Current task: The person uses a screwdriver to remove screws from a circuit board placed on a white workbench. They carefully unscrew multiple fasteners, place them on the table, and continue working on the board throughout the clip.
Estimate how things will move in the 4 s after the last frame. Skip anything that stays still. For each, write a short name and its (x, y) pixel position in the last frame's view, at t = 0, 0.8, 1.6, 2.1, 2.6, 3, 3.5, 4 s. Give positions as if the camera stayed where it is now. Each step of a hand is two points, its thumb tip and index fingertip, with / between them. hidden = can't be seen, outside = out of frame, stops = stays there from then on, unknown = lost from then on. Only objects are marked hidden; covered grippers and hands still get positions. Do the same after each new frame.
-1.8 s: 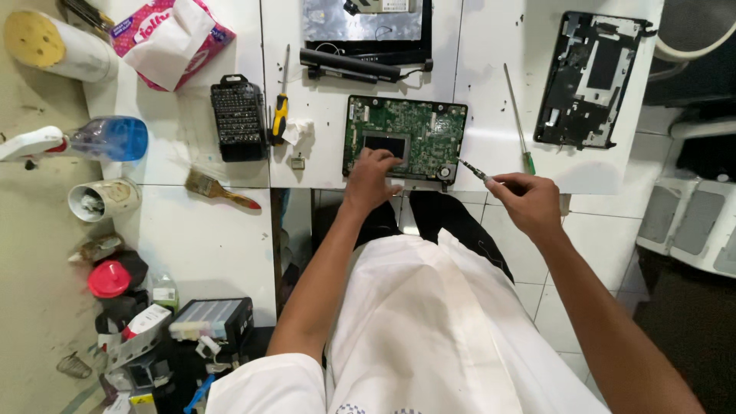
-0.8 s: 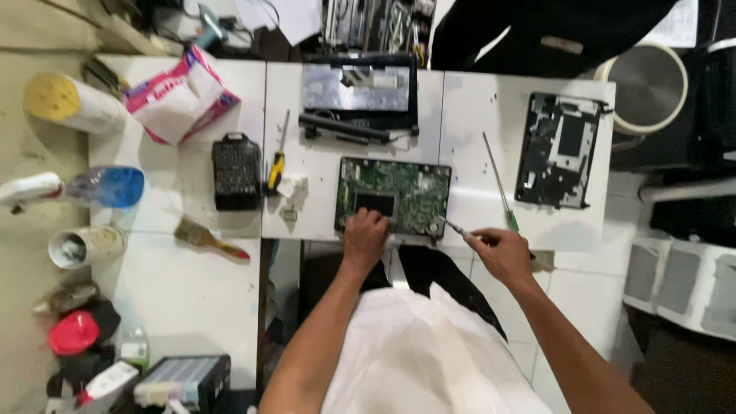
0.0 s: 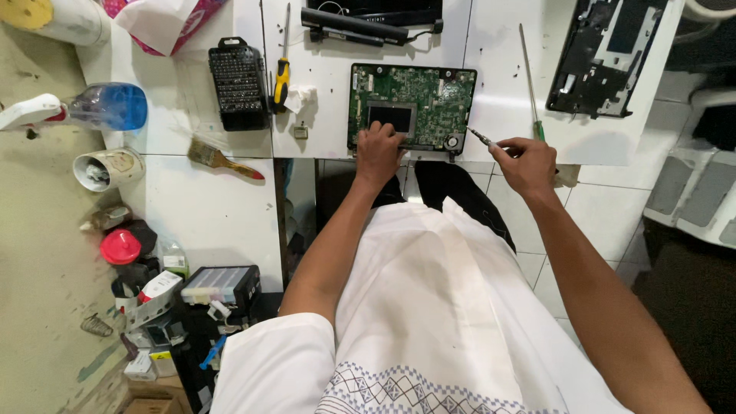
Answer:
black and silver precision screwdriver: (498, 147) (495, 150) (495, 147) (493, 146) (489, 141) (480, 136) (471, 129) (471, 133)
right hand: (494, 147)/(499, 143) (488, 149)/(492, 145) (485, 144)/(488, 140) (485, 141)/(487, 140) (484, 139)/(486, 136) (481, 135)/(483, 139) (479, 142)/(475, 141) (484, 136)/(491, 144)

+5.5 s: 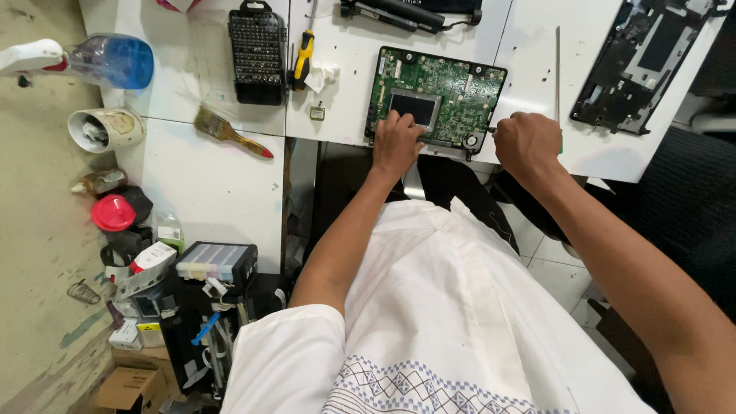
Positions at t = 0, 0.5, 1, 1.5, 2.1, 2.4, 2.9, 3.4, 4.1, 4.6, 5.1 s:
black and silver precision screwdriver: (499, 132) (497, 136) (500, 133) (504, 133) (532, 140) (557, 148) (571, 161) (585, 154) (512, 186) (537, 197) (547, 195)
left hand: (422, 143)/(422, 133) (422, 144)/(422, 134) (424, 140)/(423, 131) (422, 142)/(423, 132) (507, 101)/(503, 97) (514, 67)/(510, 61) (518, 52)/(520, 39) (526, 44)/(521, 50) (472, 149)/(466, 146) (527, 60)/(524, 64) (510, 70)/(511, 85)
right hand: (503, 134)/(513, 143) (492, 141)/(507, 152) (501, 138)/(508, 143) (512, 136)/(514, 143) (523, 137)/(528, 133) (549, 145)/(556, 142) (570, 161)/(570, 161) (585, 156)/(582, 157) (513, 188)/(516, 181) (540, 200)/(536, 199) (549, 198)/(544, 196)

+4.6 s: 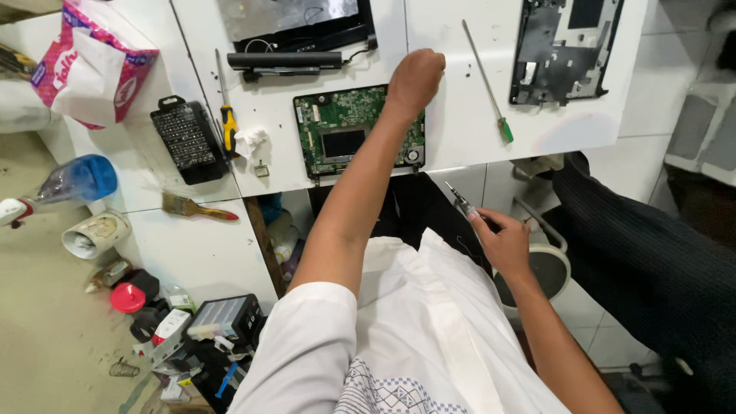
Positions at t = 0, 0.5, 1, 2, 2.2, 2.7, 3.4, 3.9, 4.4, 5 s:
black and silver precision screwdriver: (471, 212) (482, 207) (475, 198) (358, 245) (359, 246) (356, 254) (352, 251) (341, 229) (334, 225) (347, 220)
left hand: (436, 70)/(428, 80) (421, 85)/(425, 100) (442, 105)/(442, 105) (330, 225)/(328, 210) (326, 233)/(323, 215) (330, 247)/(334, 236) (315, 244)/(314, 234) (330, 245)/(330, 214) (331, 247)/(323, 230) (320, 248)/(323, 250)
right hand: (473, 215)/(473, 212) (482, 211)/(481, 208) (477, 205)/(480, 199) (360, 249)/(360, 239) (362, 250)/(359, 240) (355, 260)/(354, 248) (354, 256)/(349, 243) (334, 243)/(339, 240) (333, 242)/(333, 247) (339, 237)/(339, 238)

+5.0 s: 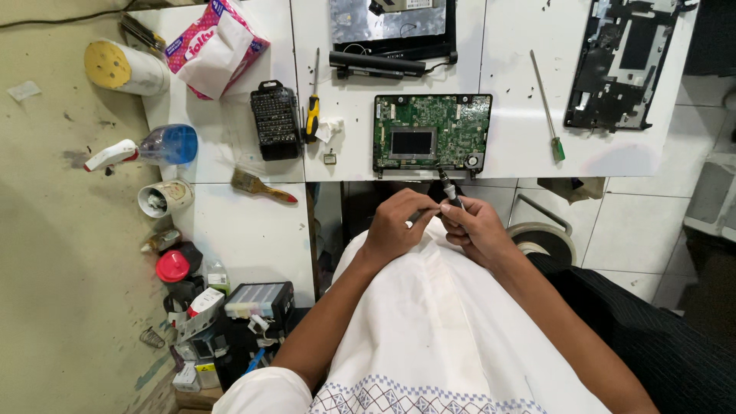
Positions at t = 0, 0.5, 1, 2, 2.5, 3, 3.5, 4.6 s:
black and silver precision screwdriver: (451, 193) (458, 188) (460, 183) (482, 221) (483, 221) (487, 223) (494, 227) (503, 243)
left hand: (438, 206)/(441, 207) (447, 209)/(446, 202) (439, 202)/(444, 205) (420, 207)/(417, 203) (418, 208)/(420, 206) (420, 210)/(421, 208) (430, 209)/(425, 207) (431, 226)/(435, 228)
right hand: (441, 209)/(439, 210) (452, 206)/(448, 207) (449, 206)/(446, 209) (493, 226)/(482, 207) (494, 226)/(484, 207) (497, 235)/(488, 216) (503, 239)/(501, 215) (514, 250)/(499, 230)

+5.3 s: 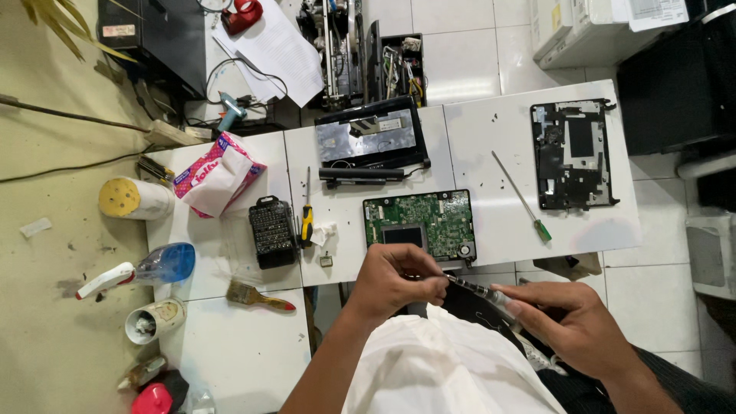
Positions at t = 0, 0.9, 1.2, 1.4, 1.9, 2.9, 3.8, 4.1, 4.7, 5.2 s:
black and silver precision screwdriver: (501, 299) (473, 275) (462, 275) (463, 251) (512, 241) (518, 261) (503, 278) (510, 276) (513, 276) (508, 280)
left hand: (449, 286)/(440, 279) (430, 263)/(454, 237) (441, 275)/(458, 246) (407, 245)/(418, 222) (359, 258)/(358, 251) (410, 243)/(407, 245) (448, 254)/(443, 258) (447, 250)/(443, 262) (438, 251)/(441, 256) (438, 254)/(442, 256)
right hand: (511, 306)/(495, 290) (452, 279)/(459, 287) (439, 288)/(446, 288) (441, 260)/(445, 262) (486, 253)/(489, 257) (498, 271)/(497, 278) (488, 287)/(485, 287) (493, 283)/(490, 282) (497, 281)/(499, 284) (493, 287)/(489, 287)

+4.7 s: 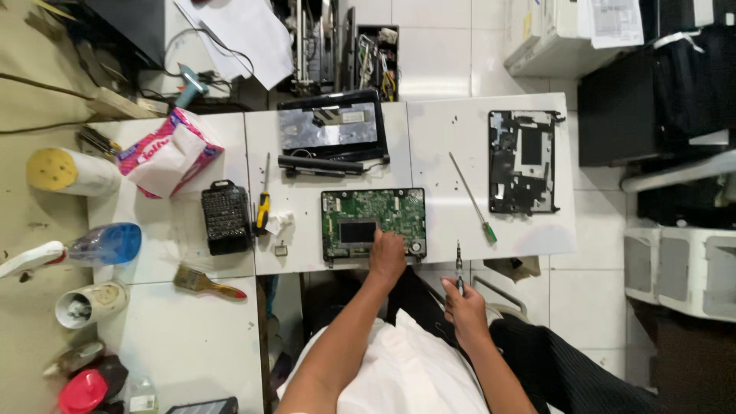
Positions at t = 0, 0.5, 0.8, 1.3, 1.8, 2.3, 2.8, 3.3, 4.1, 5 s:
black and silver precision screwdriver: (460, 277) (456, 280) (458, 288) (451, 276) (451, 285) (453, 282) (454, 279) (452, 278) (436, 277) (419, 273)
right hand: (445, 281)/(447, 284) (441, 287)/(439, 286) (443, 293)/(441, 299) (435, 283)/(433, 280) (437, 291)/(432, 289) (441, 288)/(436, 285) (440, 285)/(436, 283) (439, 284)/(434, 283) (438, 285)/(440, 278) (425, 285)/(423, 266)

